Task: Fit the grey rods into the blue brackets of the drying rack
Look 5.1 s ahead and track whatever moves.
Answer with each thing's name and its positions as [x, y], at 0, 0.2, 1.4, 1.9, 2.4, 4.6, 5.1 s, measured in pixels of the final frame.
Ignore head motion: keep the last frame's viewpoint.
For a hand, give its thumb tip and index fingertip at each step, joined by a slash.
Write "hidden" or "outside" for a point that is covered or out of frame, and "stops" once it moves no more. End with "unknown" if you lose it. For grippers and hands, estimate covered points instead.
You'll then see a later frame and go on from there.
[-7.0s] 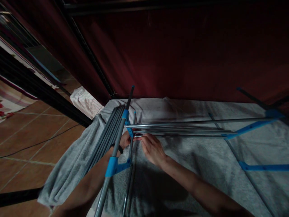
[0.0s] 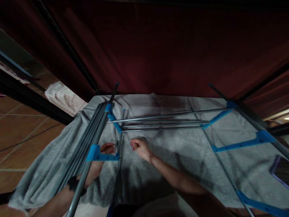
left hand: [113, 147]/[112, 145] [112, 158]/[113, 160] unknown
right hand: [132, 145]/[128, 143] [126, 147]/[124, 146] [110, 148]/[115, 151] [115, 148]/[116, 150] [113, 147]/[117, 150] [113, 145]/[117, 148] [115, 145]/[118, 148]

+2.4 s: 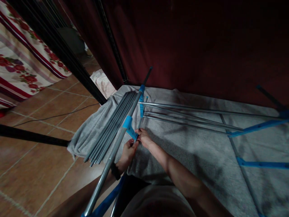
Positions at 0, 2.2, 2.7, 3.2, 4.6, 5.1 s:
left hand: [141, 141]/[137, 143] [141, 140]/[137, 141] [142, 140]/[138, 142] [142, 138]/[139, 141] [140, 145]/[139, 150] [140, 142]/[136, 145]

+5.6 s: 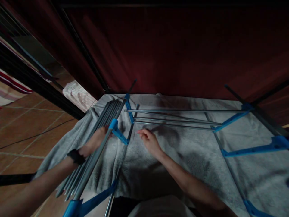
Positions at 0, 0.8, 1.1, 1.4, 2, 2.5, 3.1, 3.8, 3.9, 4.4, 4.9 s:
grey metal drying rack with blue brackets: [172, 119] [172, 117] [174, 116] [175, 116] [177, 116] [180, 115] [180, 116] [176, 115] [176, 115] [177, 115] [180, 115]
left hand: [116, 133]/[114, 133] [127, 98]/[126, 98] [127, 96]/[126, 99] [128, 98]/[128, 99] [135, 109]/[135, 106] [134, 105]/[133, 106] [133, 105]/[131, 106] [133, 106]/[134, 107] [133, 105]/[134, 107] [133, 105]/[133, 106] [132, 105]/[131, 106]
right hand: [142, 135]/[137, 134] [146, 107]/[139, 105] [146, 105]/[139, 103] [146, 105]/[140, 101] [145, 106]/[141, 104] [169, 123]/[169, 121] [191, 119]/[191, 121] [166, 116]/[164, 112] [167, 116]/[165, 115] stops

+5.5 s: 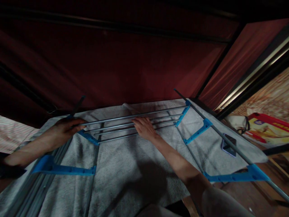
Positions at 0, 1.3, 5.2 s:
grey metal drying rack with blue brackets: [142, 122] [139, 123] [137, 126]
left hand: [85, 126]/[87, 126] [85, 126]/[86, 126] [78, 105]/[78, 98]
right hand: [136, 126]/[131, 123] [180, 113]/[183, 113] [169, 142]/[167, 137]

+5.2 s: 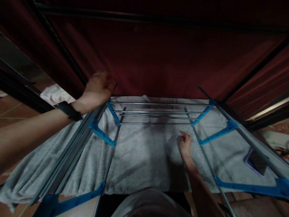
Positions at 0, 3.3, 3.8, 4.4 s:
grey metal rod: [156, 124] [151, 124] stops
left hand: [116, 85]/[116, 80] [142, 126]/[144, 126] [141, 127]/[144, 127] [140, 128]/[143, 128]
right hand: [182, 138]/[181, 133] [190, 125]/[190, 124] stops

